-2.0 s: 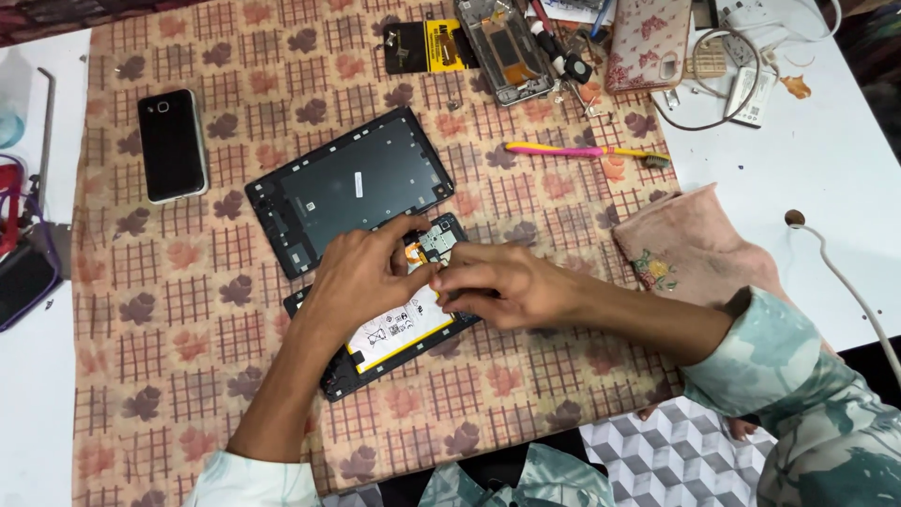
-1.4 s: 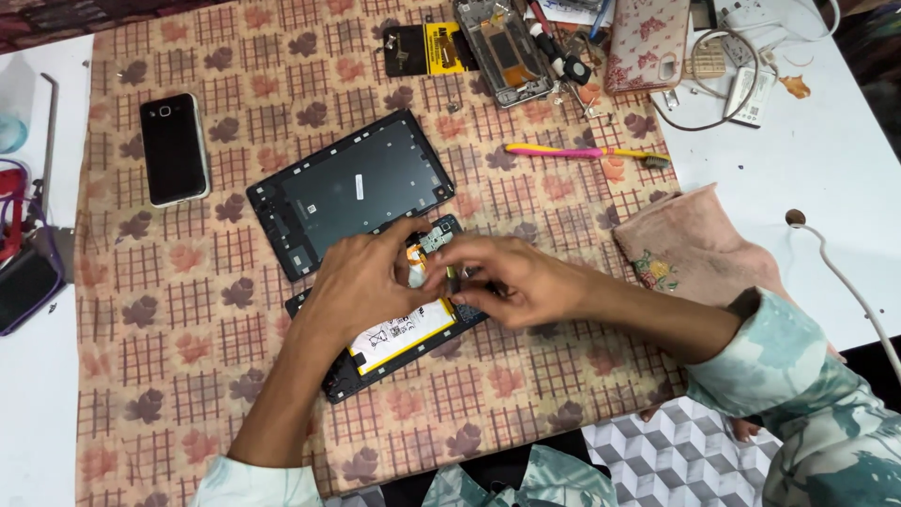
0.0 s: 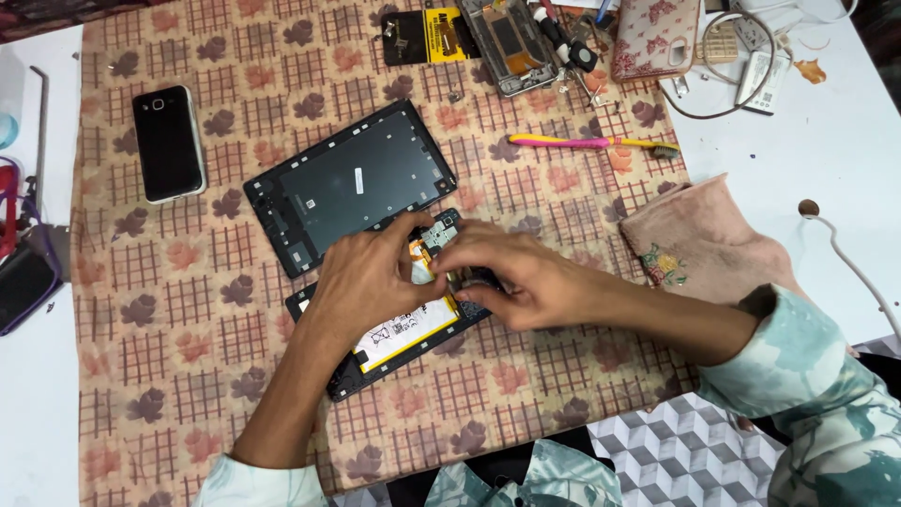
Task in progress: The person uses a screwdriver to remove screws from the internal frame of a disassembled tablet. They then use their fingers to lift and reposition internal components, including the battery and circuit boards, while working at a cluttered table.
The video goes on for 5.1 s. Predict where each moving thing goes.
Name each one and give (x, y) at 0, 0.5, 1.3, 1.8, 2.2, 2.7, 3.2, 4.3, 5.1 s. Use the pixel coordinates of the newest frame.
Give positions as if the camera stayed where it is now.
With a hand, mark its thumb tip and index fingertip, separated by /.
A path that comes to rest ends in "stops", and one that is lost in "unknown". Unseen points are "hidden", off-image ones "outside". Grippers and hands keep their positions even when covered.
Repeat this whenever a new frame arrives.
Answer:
black and green precision screwdriver: (455, 277) (456, 279) (451, 276) (471, 241) (513, 164) (514, 173) (486, 260) (494, 271) (500, 298)
left hand: (438, 291)/(425, 222) (436, 287)/(424, 222) (438, 289)/(428, 231) (453, 304)/(449, 290) (466, 306)/(440, 314) (383, 218)/(388, 209) (472, 294)/(451, 245) (466, 301)/(450, 251) (456, 300)/(445, 248)
right hand: (462, 301)/(431, 268) (462, 320)/(442, 269) (465, 305)/(442, 258) (471, 275)/(466, 202) (499, 191)/(531, 103) (506, 199)/(528, 109) (490, 290)/(477, 232) (494, 297)/(492, 253) (500, 318)/(485, 295)

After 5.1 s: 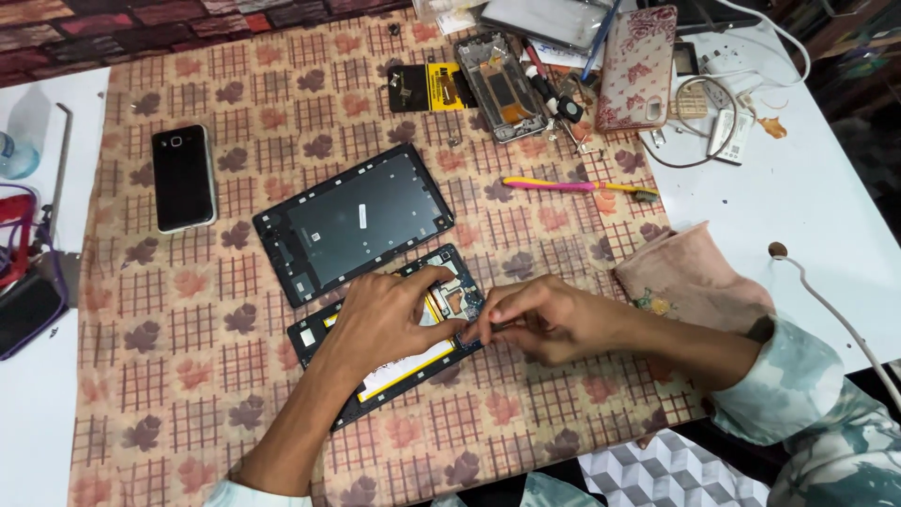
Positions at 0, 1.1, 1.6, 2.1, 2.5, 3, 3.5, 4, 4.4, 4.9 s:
black and green precision screwdriver: (500, 324) (492, 310) (489, 301) (488, 309) (491, 312) (490, 311) (488, 299) (517, 221) (518, 217) (509, 240)
left hand: (456, 329)/(445, 279) (467, 325)/(449, 278) (479, 332)/(443, 274) (475, 334)/(441, 275) (478, 329)/(444, 271) (473, 324)/(444, 271) (473, 333)/(467, 325) (479, 331)/(495, 324) (416, 255)/(416, 251) (437, 320)/(413, 265)
right hand: (498, 345)/(487, 319) (491, 340)/(475, 298) (493, 326)/(471, 282) (487, 339)/(468, 289) (480, 337)/(461, 297) (491, 332)/(470, 296) (501, 320)/(475, 272) (517, 252)/(523, 174) (516, 238)/(532, 168) (497, 262)/(500, 246)

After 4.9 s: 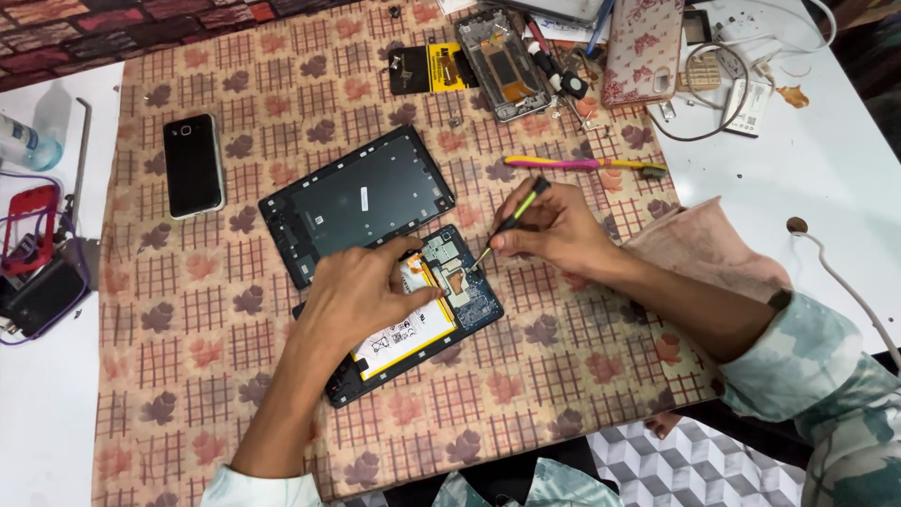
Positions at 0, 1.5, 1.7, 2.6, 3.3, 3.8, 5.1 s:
black and green precision screwdriver: (511, 220) (494, 326) (473, 312) (501, 324) (455, 182) (474, 158) (479, 164)
left hand: (438, 300)/(415, 246) (438, 308)/(417, 243) (439, 307)/(417, 243) (444, 301)/(419, 239) (444, 292)/(417, 244) (447, 314)/(416, 242) (412, 275)/(418, 240)
right hand: (499, 242)/(502, 226) (467, 341)/(461, 295) (460, 321)/(451, 298) (468, 319)/(467, 309) (452, 204)/(483, 139) (473, 183)/(499, 105) (476, 182)/(499, 126)

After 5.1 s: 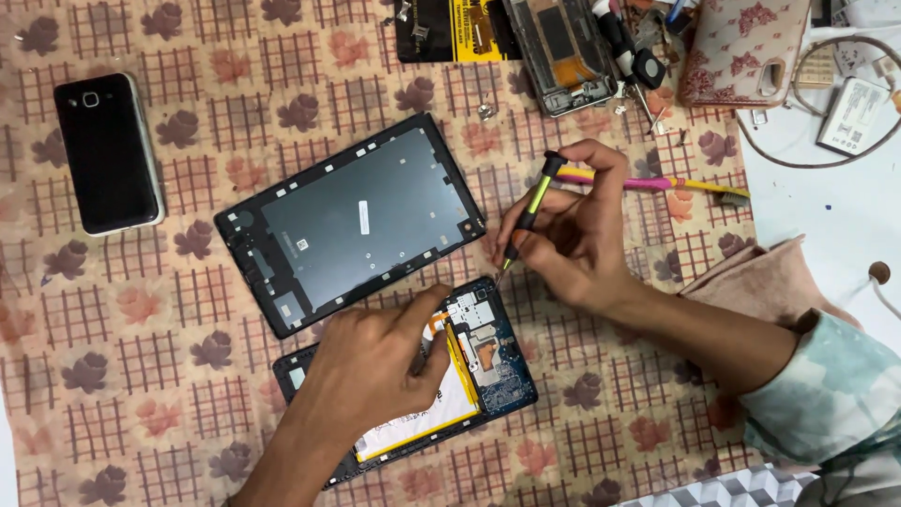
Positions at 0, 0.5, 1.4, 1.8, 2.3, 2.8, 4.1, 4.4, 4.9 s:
black and green precision screwdriver: (529, 213) (508, 243) (460, 352) (464, 338) (459, 304) (455, 313) (446, 321) (446, 311) (441, 322)
left hand: (433, 336)/(439, 288) (450, 367)/(442, 284) (456, 397)/(437, 321) (457, 390)/(429, 322) (451, 382)/(428, 298) (433, 329)/(439, 307) (433, 325)/(440, 324) (432, 321)/(435, 331) (433, 324)/(439, 321)
right hand: (522, 233)/(561, 167) (499, 262)/(551, 208) (456, 364)/(494, 355) (461, 336)/(470, 330) (460, 322)/(458, 282) (467, 328)/(445, 277) (435, 334)/(428, 303) (460, 317)/(430, 290) (460, 317)/(433, 307)

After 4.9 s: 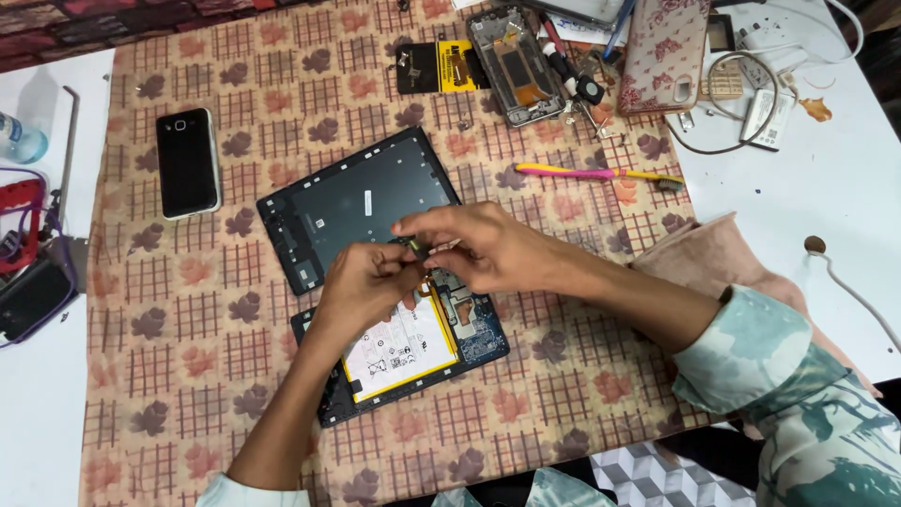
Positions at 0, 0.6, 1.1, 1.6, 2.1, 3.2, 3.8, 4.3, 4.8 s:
black and green precision screwdriver: (415, 248) (422, 246) (421, 251) (414, 254) (419, 245) (426, 232) (485, 194) (453, 211) (445, 228)
left hand: (418, 271)/(426, 274) (415, 272)/(423, 278) (409, 276)/(423, 276) (409, 280)/(426, 272) (406, 265)/(416, 269) (429, 332)/(412, 274) (454, 320)/(428, 261) stops
right hand: (435, 255)/(405, 224) (439, 255)/(402, 217) (433, 266)/(403, 225) (416, 278)/(394, 236) (431, 256)/(407, 223) (443, 247)/(406, 203) (459, 220)/(492, 226) (451, 231)/(451, 162) (440, 255)/(439, 185)

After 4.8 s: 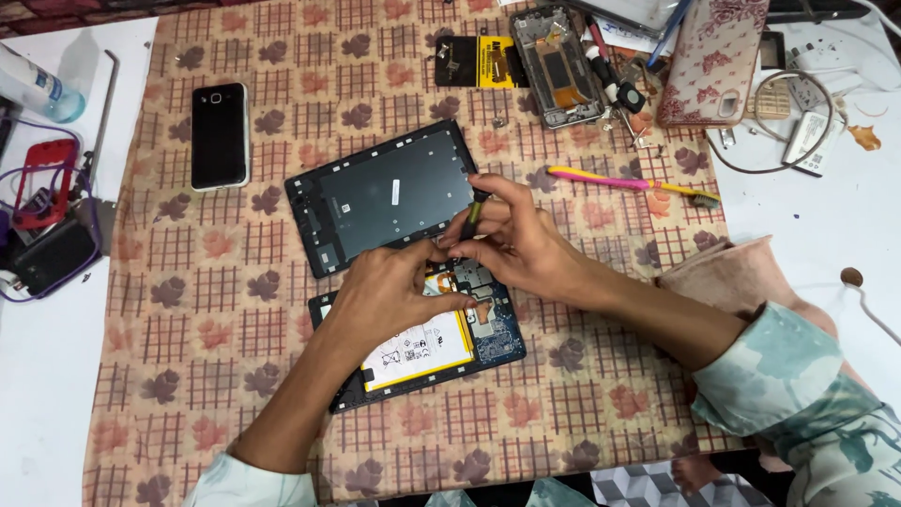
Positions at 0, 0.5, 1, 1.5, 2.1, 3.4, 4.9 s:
black and green precision screwdriver: (470, 221) (457, 236) (452, 236) (455, 238) (443, 241) (445, 242) (442, 223)
left hand: (470, 309)/(439, 260) (469, 308)/(438, 253) (470, 306)/(440, 260) (467, 305)/(437, 261) (459, 299)/(440, 253) (420, 264)/(439, 246) (419, 268)/(436, 251)
right hand: (462, 249)/(470, 176) (471, 253)/(450, 198) (459, 248)/(453, 206) (447, 255)/(460, 206) (441, 287)/(441, 229) (447, 263)/(441, 221) (446, 258)/(437, 189)

